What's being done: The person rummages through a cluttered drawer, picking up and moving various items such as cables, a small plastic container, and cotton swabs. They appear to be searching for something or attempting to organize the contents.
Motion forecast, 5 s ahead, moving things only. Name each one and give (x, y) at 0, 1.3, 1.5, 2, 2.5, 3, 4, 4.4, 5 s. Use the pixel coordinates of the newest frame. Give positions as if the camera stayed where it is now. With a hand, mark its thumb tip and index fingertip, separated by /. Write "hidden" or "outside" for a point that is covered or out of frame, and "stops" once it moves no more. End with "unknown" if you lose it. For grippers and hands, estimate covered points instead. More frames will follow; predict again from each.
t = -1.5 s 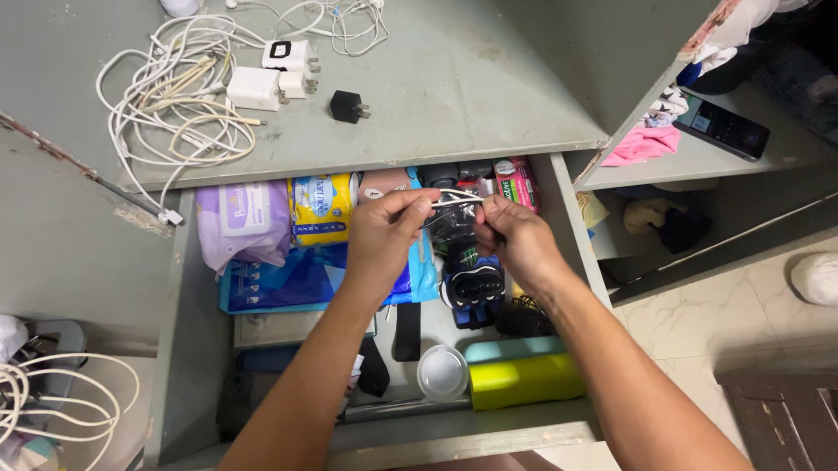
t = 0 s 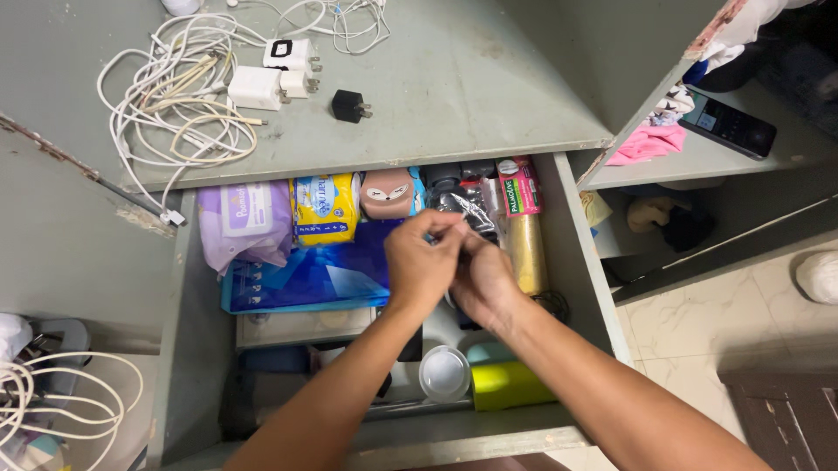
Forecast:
short white cable: hidden (481, 275) (483, 296) (470, 284) (471, 296) (474, 295) (472, 298) (477, 284) (470, 217)
left hand: (460, 224)/(459, 216) (430, 266)/(437, 259) (431, 256)/(433, 258) (446, 260)/(460, 248) (446, 252)/(460, 249) (459, 256)/(459, 260) (451, 254)/(451, 258) (452, 256)/(456, 254) (456, 229)/(447, 231)
right hand: (465, 235)/(446, 227) (475, 276)/(483, 272) (484, 304)/(488, 293) (472, 291)/(476, 281) (473, 301)/(471, 274) (473, 301)/(471, 281) (473, 303)/(472, 282) (477, 290)/(480, 280) (467, 215)/(459, 232)

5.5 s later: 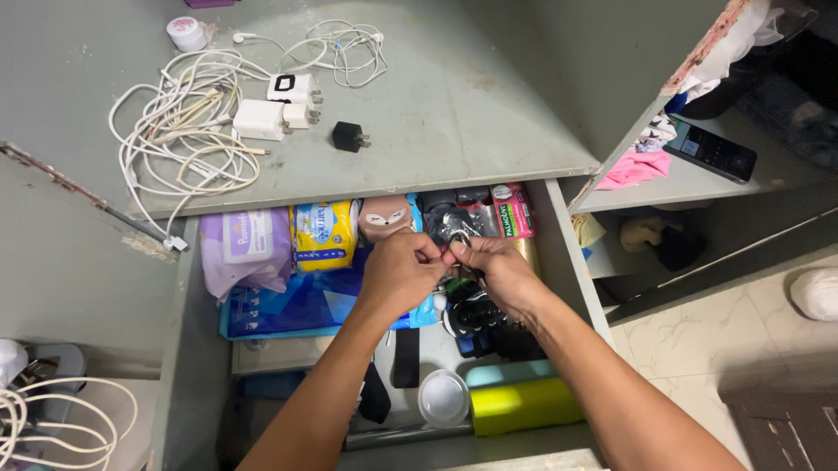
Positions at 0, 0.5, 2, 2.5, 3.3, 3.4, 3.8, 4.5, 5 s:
short white cable: (460, 243) (459, 246) (447, 251) (465, 260) (460, 257) (462, 259) (472, 262) (458, 251) (453, 251)
left hand: (450, 261)/(434, 264) (435, 263)/(428, 262) (437, 268)/(413, 266) (417, 259)/(410, 260) (423, 268)/(417, 267) (422, 258)/(414, 260) (415, 244)/(414, 246) (432, 233)/(440, 222) (427, 240)/(430, 230)
right hand: (457, 246)/(449, 260) (457, 245)/(447, 257) (444, 254)/(437, 265) (464, 246)/(456, 264) (453, 243)/(446, 253) (457, 246)/(448, 255) (471, 248)/(467, 255) (451, 251)/(439, 255) (447, 260)/(435, 263)

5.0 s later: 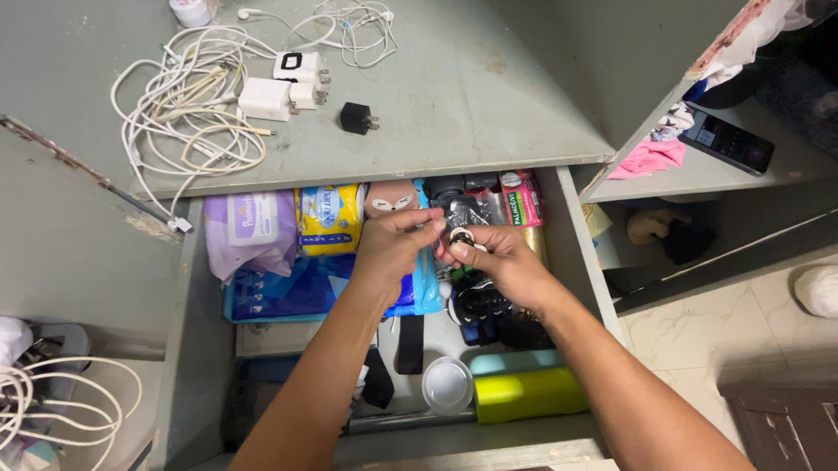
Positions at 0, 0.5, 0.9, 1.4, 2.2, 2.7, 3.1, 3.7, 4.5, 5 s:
short white cable: (462, 241) (458, 239) (454, 264) (445, 250) (483, 195) (512, 192) (486, 241) (547, 175) (539, 181) (524, 223)
pink rubber band: (441, 233) (440, 231) (445, 240) (451, 251) (471, 233) (484, 221) (479, 240) (526, 201) (516, 213) (502, 228)
left hand: (435, 229)/(438, 219) (445, 256)/(450, 205) (448, 287)/(479, 246) (450, 259)/(460, 230) (468, 280)/(486, 265) (410, 217)/(479, 199) (466, 251)/(478, 231) (433, 219)/(481, 214) (477, 258)/(489, 260) (455, 237)/(497, 221)
right hand: (455, 249)/(443, 253) (451, 244)/(450, 266) (459, 272)/(461, 282) (466, 245)/(457, 245) (504, 206)/(502, 203) (535, 210)/(534, 213) (492, 249)/(489, 242) (559, 190)/(550, 177) (550, 194)/(545, 182) (511, 233)/(512, 224)

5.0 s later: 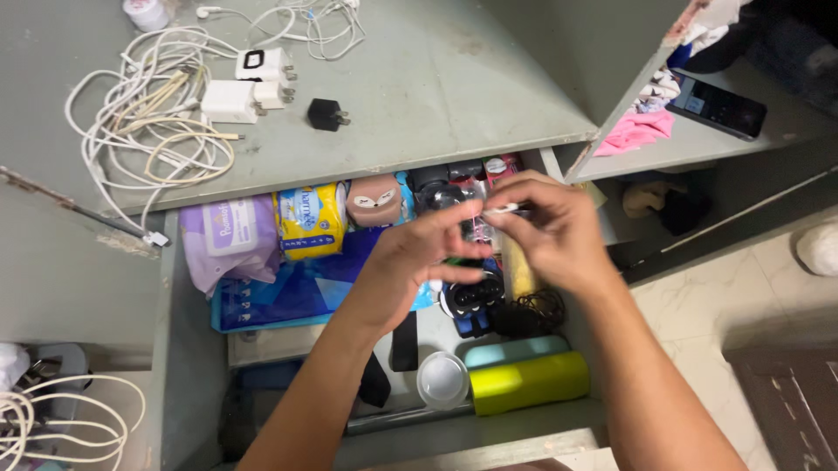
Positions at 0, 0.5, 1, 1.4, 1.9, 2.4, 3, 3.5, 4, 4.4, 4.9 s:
short white cable: (505, 208) (481, 179) (526, 182) (484, 204) (466, 203) (452, 217) (478, 313) (540, 311) (537, 316) (537, 328) (539, 335)
pink rubber band: (482, 215) (481, 194) (470, 213) (472, 212) (464, 216) (443, 222) (466, 313) (539, 335) stops
left hand: (431, 228)/(476, 208) (481, 262)/(482, 254) (389, 239)/(470, 194) (470, 254)/(481, 202) (446, 242)/(456, 232) (437, 230)/(426, 195) (476, 318)/(473, 309) (511, 327)/(517, 294) (534, 315)/(534, 305) (518, 335)/(531, 333) (474, 275)/(470, 244)
right hand: (493, 219)/(494, 210) (504, 187)/(500, 179) (543, 198)/(540, 185) (491, 213)/(493, 205) (473, 207)/(477, 195) (466, 220)/(468, 207) (549, 160)/(557, 179) (537, 166)/(547, 183) (541, 192)/(528, 164) (551, 179)/(547, 169) (506, 211)/(502, 206)

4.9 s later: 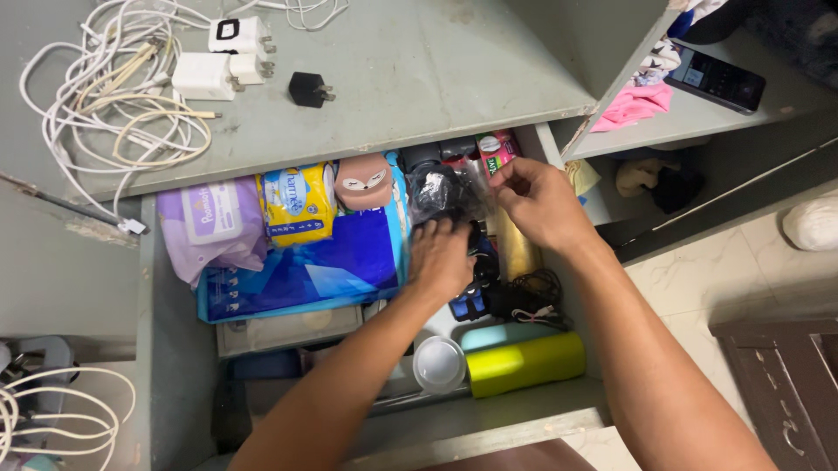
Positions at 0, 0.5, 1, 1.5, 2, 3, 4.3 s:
black and blue glove: (475, 280) (468, 276) (464, 308) (487, 305) (496, 307) (511, 307) (511, 305)
left hand: (468, 258)/(464, 226) (467, 305)/(483, 293) (437, 240)/(445, 233) (440, 247)/(447, 229) (431, 220)/(445, 207) (495, 300)/(485, 263) (442, 285)/(454, 278)
right hand: (501, 191)/(496, 186) (490, 282)/(457, 255) (516, 311)/(466, 286) (521, 295)/(476, 284) (517, 294)/(479, 286) (499, 286)/(490, 293) (497, 294)/(482, 285)

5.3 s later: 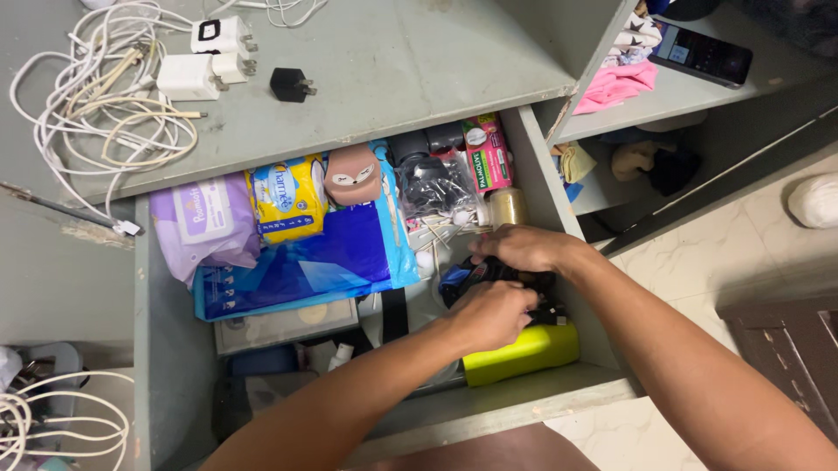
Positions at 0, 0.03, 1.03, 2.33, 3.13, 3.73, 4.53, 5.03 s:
short white cable: (542, 314) (542, 314) hidden (517, 309) stops
black and blue glove: (470, 279) (470, 279) (464, 281) (473, 292) (479, 295) (477, 295) (478, 292) (465, 283)
left hand: (529, 322)/(527, 312) (531, 322)/(529, 312) (514, 331)/(529, 322) (442, 244)/(438, 220) (445, 241)/(441, 234) (449, 238)/(446, 232) (420, 278)/(427, 277) (427, 333)/(425, 329)
right hand: (473, 244)/(478, 259) (475, 245)/(478, 259) (485, 261)/(469, 259) (489, 287)/(472, 264) (493, 294)/(480, 271) (492, 293)/(479, 271) (498, 289)/(491, 280) (484, 287)/(466, 267)

